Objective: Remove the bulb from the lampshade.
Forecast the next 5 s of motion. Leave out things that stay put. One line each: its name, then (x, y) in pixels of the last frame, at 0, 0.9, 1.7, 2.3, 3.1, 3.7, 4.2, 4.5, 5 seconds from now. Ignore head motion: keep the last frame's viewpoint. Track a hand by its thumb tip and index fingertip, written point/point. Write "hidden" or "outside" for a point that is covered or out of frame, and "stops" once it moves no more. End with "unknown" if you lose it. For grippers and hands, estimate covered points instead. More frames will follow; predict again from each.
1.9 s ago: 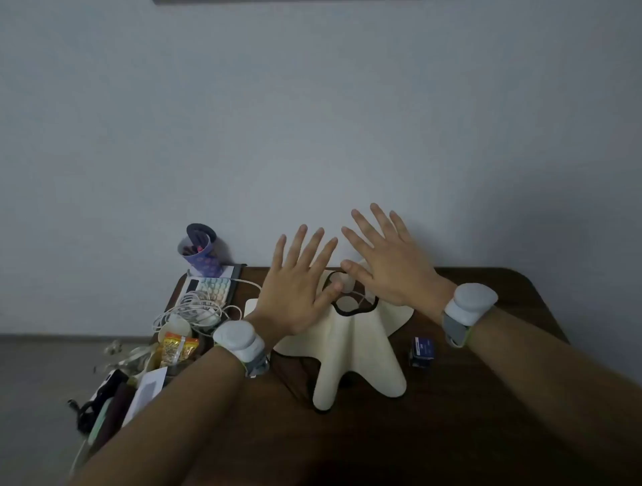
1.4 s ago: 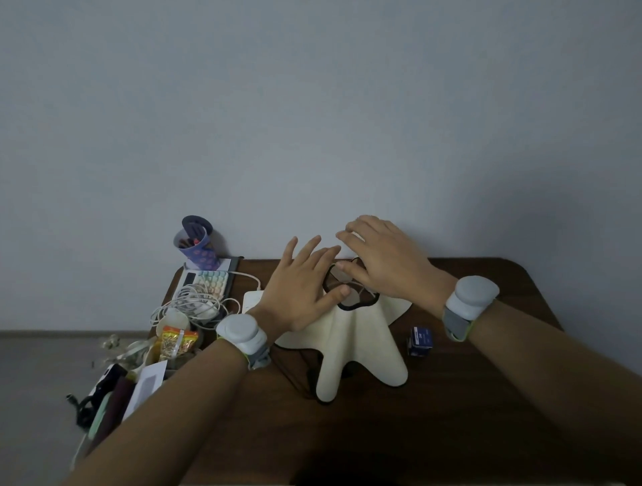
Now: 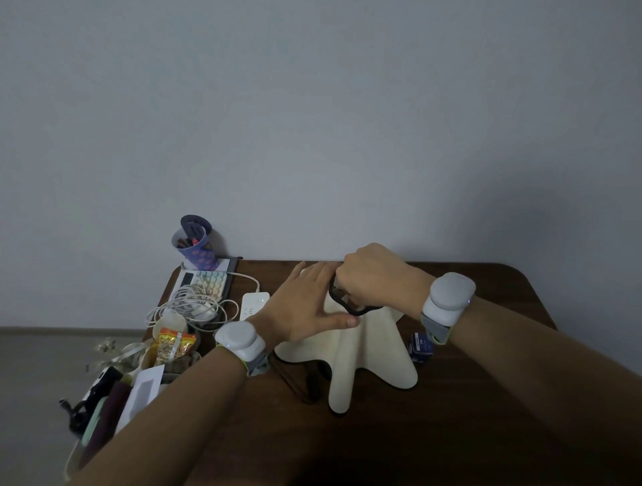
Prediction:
left hand: (358, 316)/(345, 267) (352, 314)/(343, 268) (353, 313)/(342, 265) (347, 308)/(338, 263) (343, 316)/(326, 263) (339, 314)/(325, 266) stops
right hand: (352, 288)/(354, 285) (356, 288)/(361, 287) (356, 282)/(358, 287) (359, 283)/(362, 287) (364, 286)/(367, 289) (363, 286)/(364, 290) (361, 280)/(365, 286) (363, 289)/(363, 288) (365, 289)/(360, 289)

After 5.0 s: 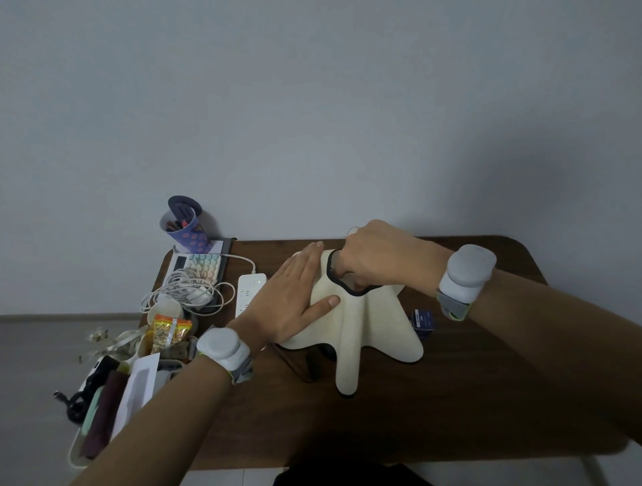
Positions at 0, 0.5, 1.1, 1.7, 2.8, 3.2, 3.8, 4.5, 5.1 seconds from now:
white light bulb: hidden hidden hidden hidden (350, 278) (350, 278) (352, 277) (355, 270) (359, 256)
left hand: (335, 294)/(320, 244) (335, 294)/(321, 244) (335, 295)/(321, 244) (337, 294)/(322, 243) (336, 294)/(321, 243) (336, 294)/(321, 243) (335, 294)/(321, 243) (340, 294)/(324, 243) (340, 269)/(328, 222)
right hand: (364, 270)/(359, 270) (350, 273)/(362, 279) (358, 270)/(359, 271) (358, 271)/(355, 275) (360, 271)/(362, 271) (355, 273)/(365, 267) (362, 269)/(357, 270) (372, 268)/(348, 264) (370, 259)/(343, 243)

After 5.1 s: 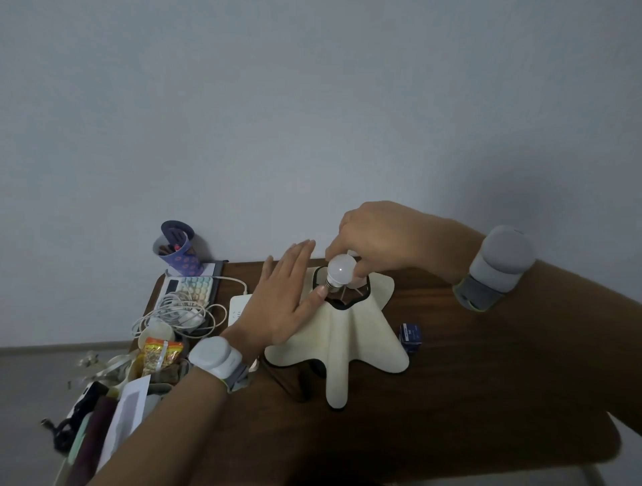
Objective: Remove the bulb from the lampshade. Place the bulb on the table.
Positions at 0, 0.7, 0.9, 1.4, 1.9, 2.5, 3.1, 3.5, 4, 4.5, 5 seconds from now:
white light bulb: (341, 271) (395, 225) (417, 221) (493, 236) (499, 295) (464, 350) (449, 364) (446, 366) (446, 368) (449, 367) (451, 366)
left hand: (323, 283)/(312, 240) (383, 249)/(378, 216) (417, 237)/(405, 206) (504, 243)/(475, 218) (509, 302)/(491, 296) (475, 352)/(456, 350) (429, 398)/(422, 379) (420, 401)/(416, 379) (414, 399)/(409, 377) (416, 397)/(410, 373) (417, 404)/(412, 373)
right hand: (351, 273)/(326, 259) (399, 237)/(390, 206) (424, 228)/(419, 194) (503, 234)/(496, 214) (512, 297)/(498, 276) (469, 369)/(462, 331) (455, 376)/(450, 346) (455, 379)/(450, 350) (457, 393)/(448, 351) (461, 397)/(444, 342) (457, 393)/(445, 345)

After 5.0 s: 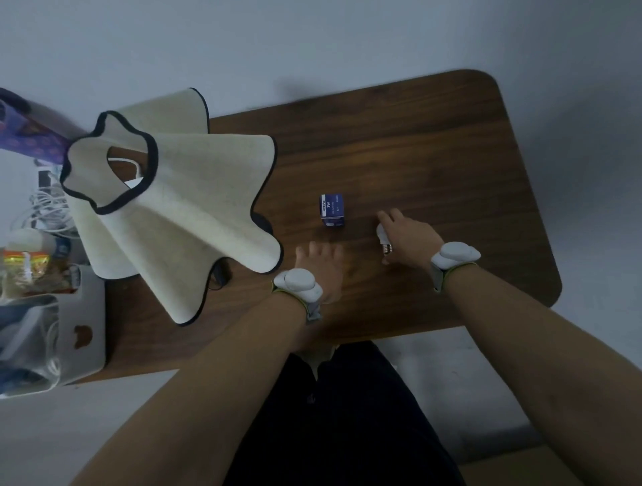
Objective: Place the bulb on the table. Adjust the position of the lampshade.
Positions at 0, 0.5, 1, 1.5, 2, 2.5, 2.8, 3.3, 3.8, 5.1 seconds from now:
cream lampshade with black trim: (169, 203) (169, 203) (169, 203) (169, 203) (169, 203) (185, 225) (170, 204) (185, 125) (349, 70) (401, 151)
left hand: (333, 282)/(334, 249) (335, 284)/(339, 246) (373, 234)/(357, 201) (325, 124)/(305, 28) (186, 198)/(38, 69) (143, 199)/(58, 146) (119, 173)/(8, 100) (126, 55)/outside (355, 10)/outside (383, 136)/(373, 140)
right hand: (383, 265)/(379, 213) (382, 264)/(386, 211) (382, 211)/(394, 183) (315, 145)/(313, 81) (139, 157)/(143, 84) (136, 204)/(147, 119) (115, 177)/(123, 76) (137, 59)/outside (365, 17)/outside (405, 136)/(432, 105)

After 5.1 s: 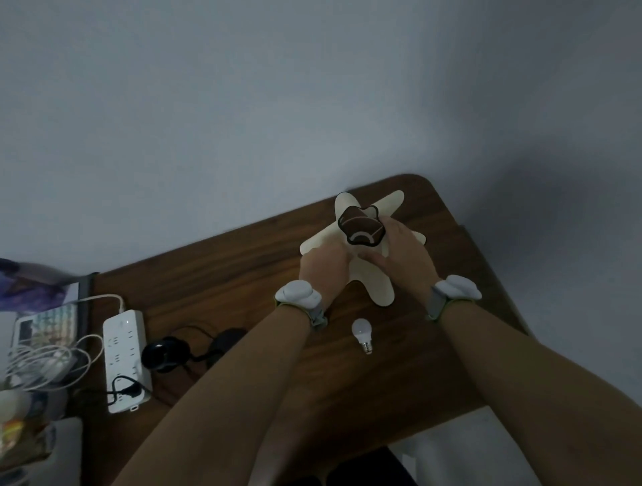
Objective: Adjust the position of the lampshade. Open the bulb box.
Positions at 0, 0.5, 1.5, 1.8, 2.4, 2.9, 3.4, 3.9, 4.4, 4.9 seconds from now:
small blue bulb box: hidden hidden (309, 318) (304, 321) (294, 327) (290, 327) (287, 326) (289, 326) (294, 326) (296, 326)
left hand: (342, 250)/(336, 252) (346, 250)/(339, 256) (315, 335)/(301, 307) (313, 334)/(297, 318) (306, 339)/(286, 333) (303, 337)/(284, 331) (301, 335)/(289, 327) (302, 334)/(288, 327) (303, 337)/(289, 319) (305, 337)/(287, 317)
right hand: (360, 250)/(377, 221) (366, 248)/(386, 220) (313, 317)/(308, 298) (309, 320)/(303, 303) (292, 334)/(299, 317) (286, 334)/(296, 315) (287, 329)/(299, 329) (287, 331)/(293, 320) (302, 313)/(305, 305) (308, 311)/(313, 310)

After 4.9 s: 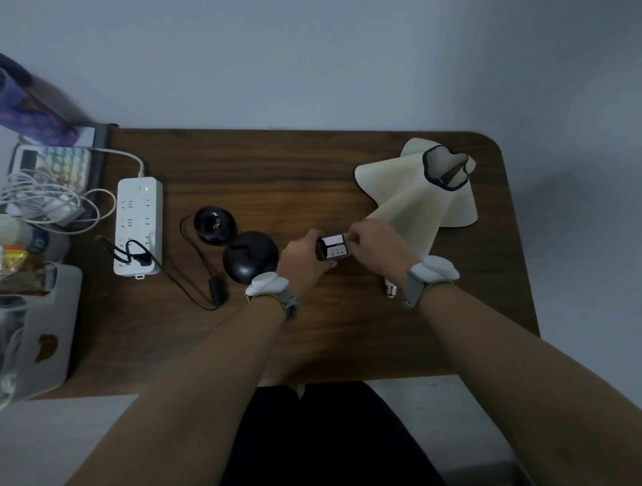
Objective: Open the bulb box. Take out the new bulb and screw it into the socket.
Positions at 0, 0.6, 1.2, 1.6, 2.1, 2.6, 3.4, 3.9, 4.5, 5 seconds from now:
white light bulb: hidden hidden (339, 247) (338, 249) (338, 248) (336, 248) (339, 242) (342, 232) (320, 118) (196, 91)
left hand: (336, 262)/(322, 237) (336, 260)/(324, 235) (320, 254)/(315, 226) (345, 261)/(332, 232) (342, 262)/(328, 229) (339, 263)/(326, 228) (346, 260)/(329, 222) (346, 241)/(332, 229) (328, 156)/(307, 156) (217, 144)/(198, 136)
right hand: (350, 237)/(353, 238) (338, 247)/(349, 253) (338, 256)/(335, 231) (336, 257)/(338, 233) (336, 247)/(343, 238) (333, 246)/(337, 240) (340, 242)/(346, 237) (346, 210)/(351, 216) (305, 118)/(309, 83) (175, 86)/(189, 70)

